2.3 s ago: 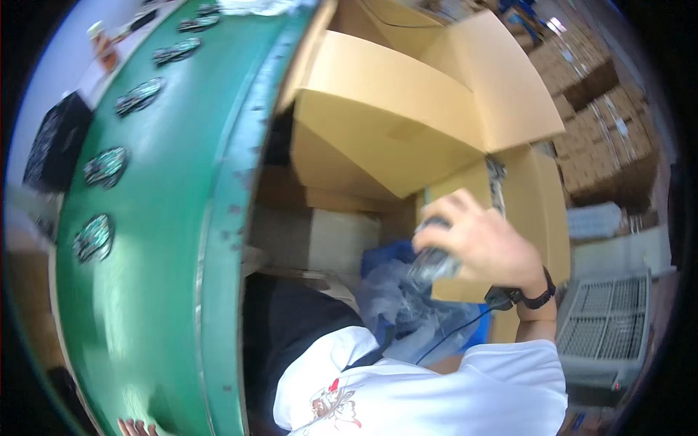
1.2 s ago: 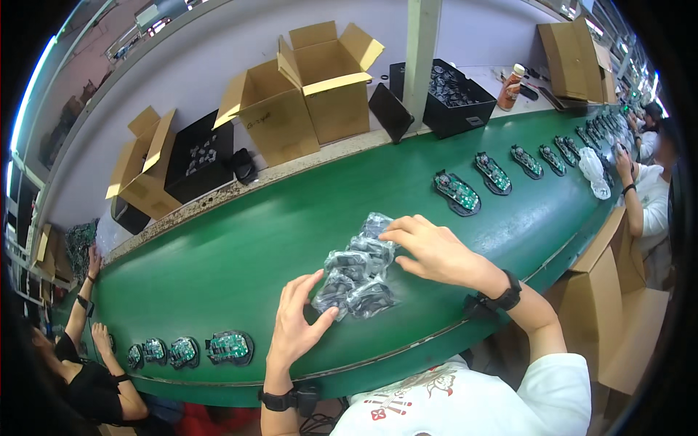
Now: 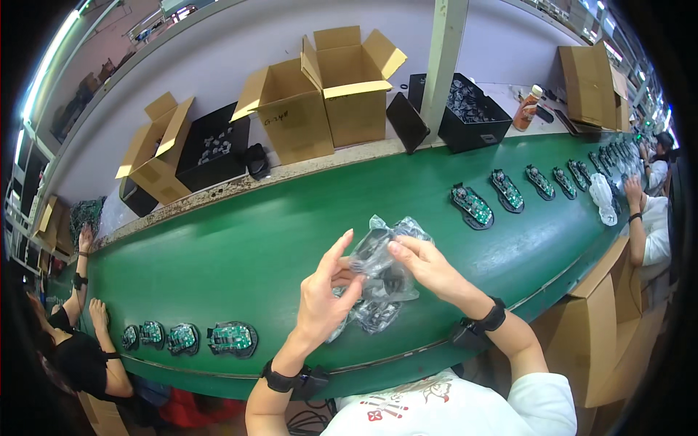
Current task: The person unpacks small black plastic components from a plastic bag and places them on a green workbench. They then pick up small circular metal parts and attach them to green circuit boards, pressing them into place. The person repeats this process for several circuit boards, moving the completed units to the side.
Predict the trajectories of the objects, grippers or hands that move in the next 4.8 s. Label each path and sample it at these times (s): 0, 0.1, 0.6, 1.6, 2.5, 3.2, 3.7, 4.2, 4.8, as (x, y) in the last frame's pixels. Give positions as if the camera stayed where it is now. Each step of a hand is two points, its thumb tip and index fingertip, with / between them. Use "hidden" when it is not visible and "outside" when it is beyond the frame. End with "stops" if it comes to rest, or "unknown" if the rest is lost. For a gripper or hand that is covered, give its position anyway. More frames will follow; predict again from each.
clear plastic parts bag: (374, 253) (372, 247) (388, 273) (419, 279) (473, 263) (466, 311) (451, 339) (446, 326) (490, 275)
clear plastic parts bag: (411, 231) (411, 231) (411, 231) (411, 231) (411, 231) (407, 279) (392, 281) (396, 261) (446, 244)
left hand: (360, 280)/(343, 232) (357, 278)/(341, 234) (368, 293)/(344, 239) (389, 279)/(389, 270) (343, 272)/(346, 255) (405, 303)/(394, 241) (380, 278)/(384, 250) (386, 274)/(389, 240) (391, 288)/(384, 243)
right hand: (384, 247)/(373, 248) (391, 242)/(383, 253) (399, 256)/(395, 248) (442, 265)/(436, 249) (444, 235)/(454, 201) (409, 278)/(395, 245) (398, 321)/(398, 255) (412, 290)/(406, 258) (466, 226)/(462, 212)

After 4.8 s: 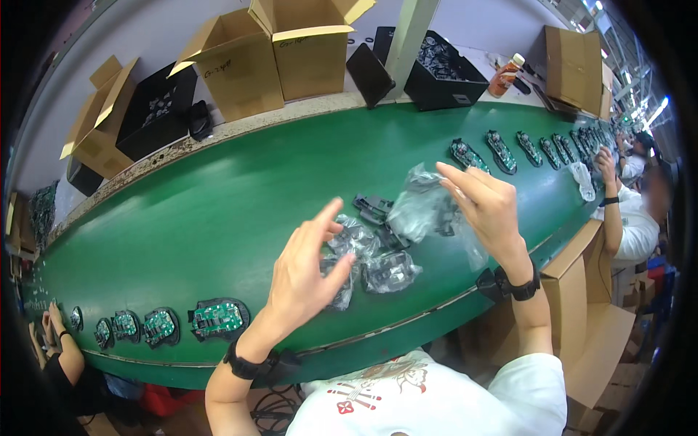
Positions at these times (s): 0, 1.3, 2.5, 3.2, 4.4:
clear plastic parts bag: (472, 245) (463, 311) (476, 289) (481, 284) (461, 283)
clear plastic parts bag: (420, 205) (442, 295) hidden hidden hidden
clear plastic parts bag: (389, 272) (349, 230) (372, 264) (447, 237) (421, 261)
left hand: (351, 259)/(342, 202) (332, 233)/(341, 221) (373, 246)/(385, 229) (397, 258)/(395, 184) (326, 254)/(342, 202)
right hand: (444, 185)/(440, 167) (416, 256)/(439, 249) (432, 242)/(430, 234) (470, 205)/(486, 217) (404, 226)/(403, 219)

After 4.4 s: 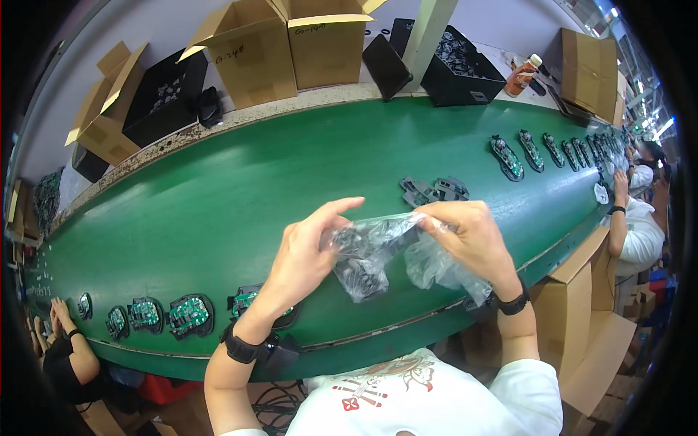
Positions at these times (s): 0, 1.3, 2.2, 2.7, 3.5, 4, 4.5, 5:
clear plastic parts bag: (476, 288) (466, 301) hidden hidden hidden hidden hidden hidden
clear plastic parts bag: (376, 237) (395, 204) hidden hidden hidden hidden hidden hidden
clear plastic parts bag: (363, 280) (363, 280) (374, 262) (375, 269) (378, 253) (371, 221) (367, 255) hidden
wad of empty clear plastic bags: hidden hidden (451, 297) (428, 310) (424, 285) (436, 251) (399, 273) (228, 253)
left hand: (330, 250)/(350, 194) (385, 238)/(388, 218) (344, 256)/(364, 214) (361, 246)/(349, 177) (370, 232)/(372, 163) (333, 220)/(333, 214) (384, 293)/(374, 185) (224, 253)/(210, 229)
right hand: (417, 223)/(415, 215) (401, 224)/(448, 217) (409, 265)/(413, 231) (392, 275)/(379, 237) (379, 243)/(390, 235) (427, 210)/(434, 204) (339, 221)/(346, 207) (358, 267)/(340, 223)

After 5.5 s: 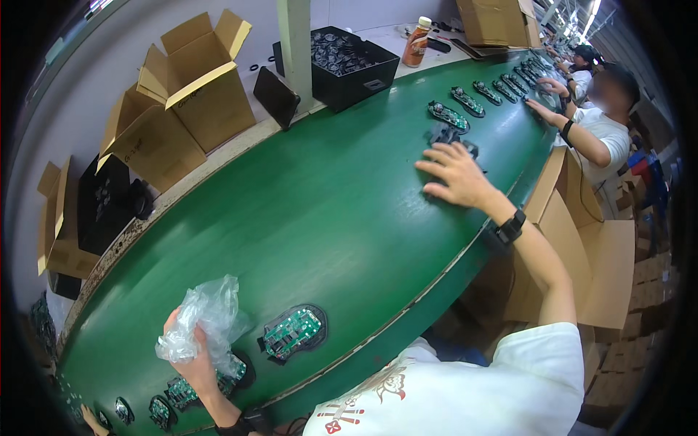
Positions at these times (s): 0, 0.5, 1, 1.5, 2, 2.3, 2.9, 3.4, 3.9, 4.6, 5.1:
wad of empty clear plastic bags: (203, 325) (225, 313) (239, 305) (242, 322) (287, 340) (280, 319) (264, 308) (250, 306) (266, 263) (274, 283) (274, 310)
pile of black plastic components: (458, 166) (479, 160) stops
small cluster of black plastic components: (445, 138) (458, 123) stops
left hand: (196, 324)/(177, 311) (217, 318)/(202, 308) (236, 303)/(224, 290) (240, 302)/(232, 295) (293, 334)/(288, 318) (283, 321)/(271, 306) (267, 320)/(267, 294) (258, 300)/(246, 268) (236, 299)/(230, 297) (284, 315)/(292, 291) (279, 314)/(235, 261)
right hand: (425, 189)/(421, 163) (350, 242)/(333, 230) (284, 301)/(243, 277) (286, 236)/(283, 231) (261, 279)/(261, 272) (258, 300)/(261, 290) (257, 299)/(261, 294) (273, 367)/(256, 341) (287, 295)/(286, 283) (274, 284)/(269, 284) (293, 303)/(277, 300)

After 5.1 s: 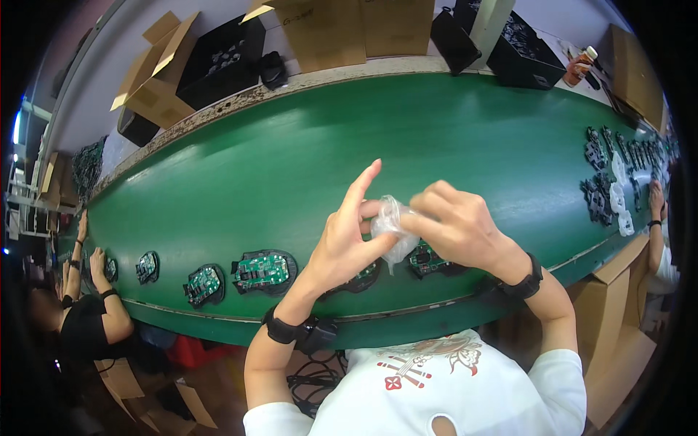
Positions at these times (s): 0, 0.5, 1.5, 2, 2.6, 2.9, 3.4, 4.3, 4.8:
wad of empty clear plastic bags: (393, 229) (453, 207) (479, 383) hidden hidden hidden hidden hidden hidden
left hand: (394, 236)/(373, 163) (249, 186)/(237, 163) (171, 185)/(170, 176) (162, 184)/(161, 182) (163, 182)/(158, 180) (165, 183)/(163, 180) (167, 184)/(170, 176) (176, 188)/(180, 170) (170, 203)/(162, 188)
right hand: (416, 231)/(408, 220) (455, 221)/(457, 196) (481, 383)/(483, 382) (496, 386)/(494, 389) (502, 391)/(507, 397) (503, 387)/(506, 398) (495, 391)/(490, 399) (476, 387)/(486, 388) (465, 370)/(474, 368)

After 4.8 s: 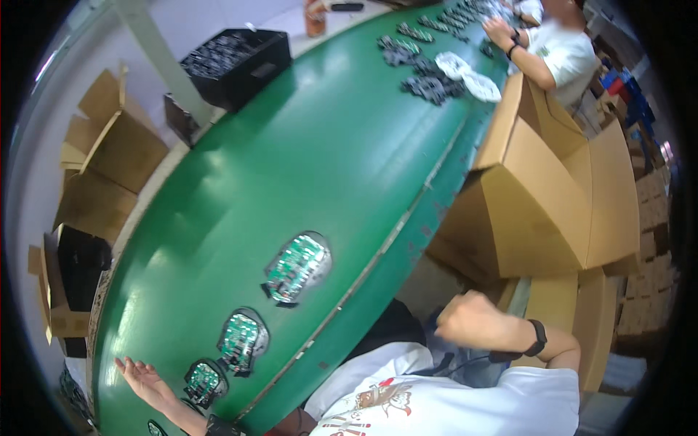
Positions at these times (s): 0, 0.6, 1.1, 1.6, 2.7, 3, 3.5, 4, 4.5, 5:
handful of small round metal wheels: hidden hidden hidden hidden (239, 256) (217, 259) (217, 248) stops
small round metal wheel: hidden hidden hidden hidden hidden hidden (260, 242) (260, 242) (275, 220) (348, 175)
left hand: (126, 363)/(116, 356) (135, 374)/(129, 372) (142, 377)/(136, 376) (143, 374)/(136, 372) (138, 363)/(132, 359) (140, 357)/(133, 350) (199, 330)/(189, 313) (320, 295)/(297, 259) (318, 279)/(301, 246) (330, 255)/(312, 212)
right hand: (445, 334)/(452, 327) (245, 71)/(247, 52) (263, 92)/(247, 80) (254, 94)/(246, 86) (242, 264)/(228, 263) (232, 286)/(201, 270) (269, 252)/(245, 236) (274, 240)/(260, 227) (269, 233)/(262, 227) (338, 192)/(335, 179)

